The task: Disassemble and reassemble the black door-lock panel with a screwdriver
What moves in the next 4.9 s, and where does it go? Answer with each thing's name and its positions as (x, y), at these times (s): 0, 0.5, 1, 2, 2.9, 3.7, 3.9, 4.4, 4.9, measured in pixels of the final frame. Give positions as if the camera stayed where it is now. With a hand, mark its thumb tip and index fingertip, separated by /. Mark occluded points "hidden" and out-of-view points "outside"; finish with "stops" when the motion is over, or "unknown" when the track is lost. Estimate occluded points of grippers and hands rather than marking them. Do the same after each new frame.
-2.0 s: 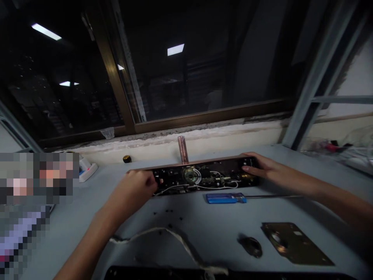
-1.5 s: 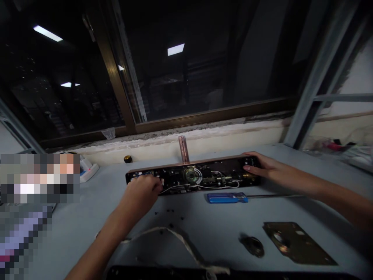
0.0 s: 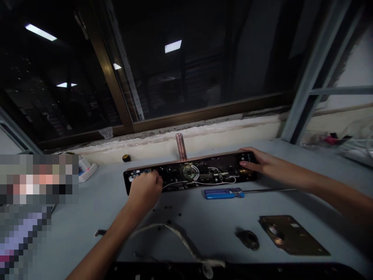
left hand: (158, 177)/(157, 184) (154, 178)/(155, 186) (155, 177)/(155, 184) (155, 177)/(153, 183) (155, 177)/(154, 183) (154, 169)/(151, 171) (156, 171)/(154, 161) (156, 172)/(155, 163) (160, 182)/(161, 183)

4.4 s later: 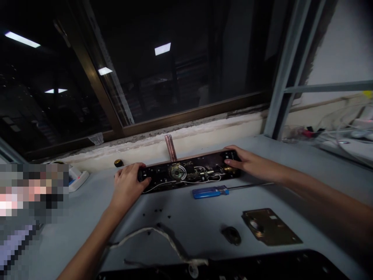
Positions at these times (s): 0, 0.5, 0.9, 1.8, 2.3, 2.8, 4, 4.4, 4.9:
white wrapped cable: (160, 233) (160, 233) (160, 233) (164, 229) (181, 219) (217, 172) (211, 200) (212, 192) (212, 191)
left hand: (146, 176)/(145, 167) (147, 186)/(149, 187) (192, 262)/(192, 244) (86, 246)/(100, 235) (97, 215)/(103, 214) (141, 171)/(144, 171) (137, 182)/(141, 178) stops
right hand: (223, 160)/(220, 155) (223, 160)/(220, 155) (223, 161)/(221, 156) (223, 161)/(222, 156) (237, 144)/(233, 132) (205, 176)/(189, 175) (190, 206)/(180, 211) (191, 200)/(188, 206) (192, 198)/(187, 203)

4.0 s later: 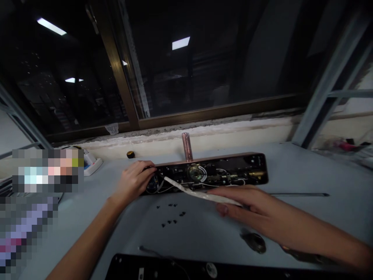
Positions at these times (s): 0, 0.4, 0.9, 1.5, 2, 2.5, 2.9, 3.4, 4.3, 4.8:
white wrapped cable: (232, 201) (233, 193) (233, 192) (232, 190) (231, 193) (218, 230) (200, 254) (220, 268) stops
left hand: (153, 173)/(157, 170) (152, 174)/(158, 170) (153, 174)/(157, 170) (154, 173)/(157, 172) (155, 173)/(157, 172) (127, 221)/(136, 224) (171, 269)/outside (182, 227)/(186, 234) (175, 183)/(175, 188) (174, 187)/(172, 193)
right hand: (217, 204)/(203, 207) (217, 198)/(210, 204) (218, 196)/(210, 201) (221, 193)/(206, 191) (219, 195)/(201, 190) unknown

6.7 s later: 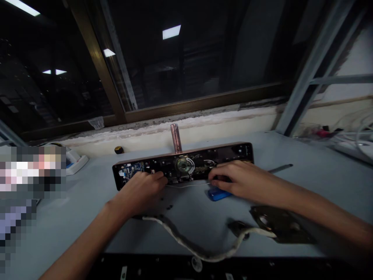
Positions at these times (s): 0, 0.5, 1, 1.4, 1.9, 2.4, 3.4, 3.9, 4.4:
blue-handled screwdriver: (224, 192) (242, 200) (242, 199) (242, 199) (242, 199) (250, 202) (262, 185) stops
left hand: (162, 186)/(160, 189) (165, 182)/(162, 186) (163, 186)/(174, 182) (172, 189)/(176, 184) (171, 189)/(178, 181) (170, 189)/(178, 180) (168, 167)/(175, 164) (186, 177)/(193, 172) (191, 186)/(199, 189)
right hand: (214, 180)/(210, 185) (218, 181)/(219, 188) (215, 173)/(216, 178) (218, 175)/(217, 178) unknown

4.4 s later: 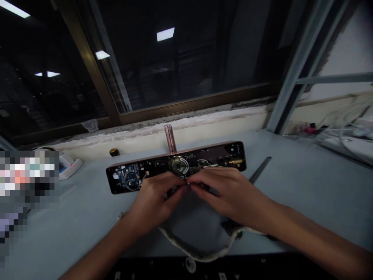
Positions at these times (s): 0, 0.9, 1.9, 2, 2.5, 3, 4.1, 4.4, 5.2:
left hand: (184, 187)/(192, 189) (158, 178)/(161, 182) (168, 178)/(167, 179) (172, 181)/(173, 181) (185, 199)/(188, 202) (168, 183)/(171, 185) (160, 177)/(159, 183) (161, 177)/(161, 183) (159, 178)/(159, 185)
right hand: (192, 184)/(185, 186) (208, 165)/(195, 161) (197, 187)/(194, 192) (187, 204)/(188, 209) (194, 192)/(193, 201) (196, 190)/(190, 185) (201, 181)/(191, 174) (201, 180)/(191, 174) (205, 159)/(198, 149)

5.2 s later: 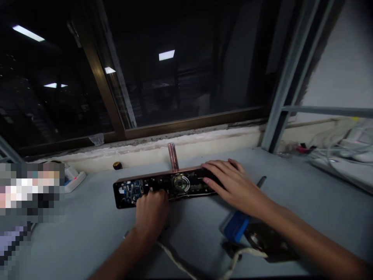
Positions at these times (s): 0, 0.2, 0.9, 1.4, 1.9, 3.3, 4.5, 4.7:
left hand: (163, 194)/(163, 201) (162, 194)/(163, 201) (162, 191)/(164, 198) (163, 193)/(165, 197) (160, 185)/(163, 180) (129, 202)/(136, 202) (130, 189)/(134, 191) (131, 188)/(134, 191)
right hand: (206, 178)/(200, 168) (204, 179)/(199, 168) (204, 180)/(199, 168) (206, 180)/(199, 167) (213, 183)/(199, 168) (189, 184)/(181, 180) (144, 209)/(142, 207) (140, 215)/(143, 213)

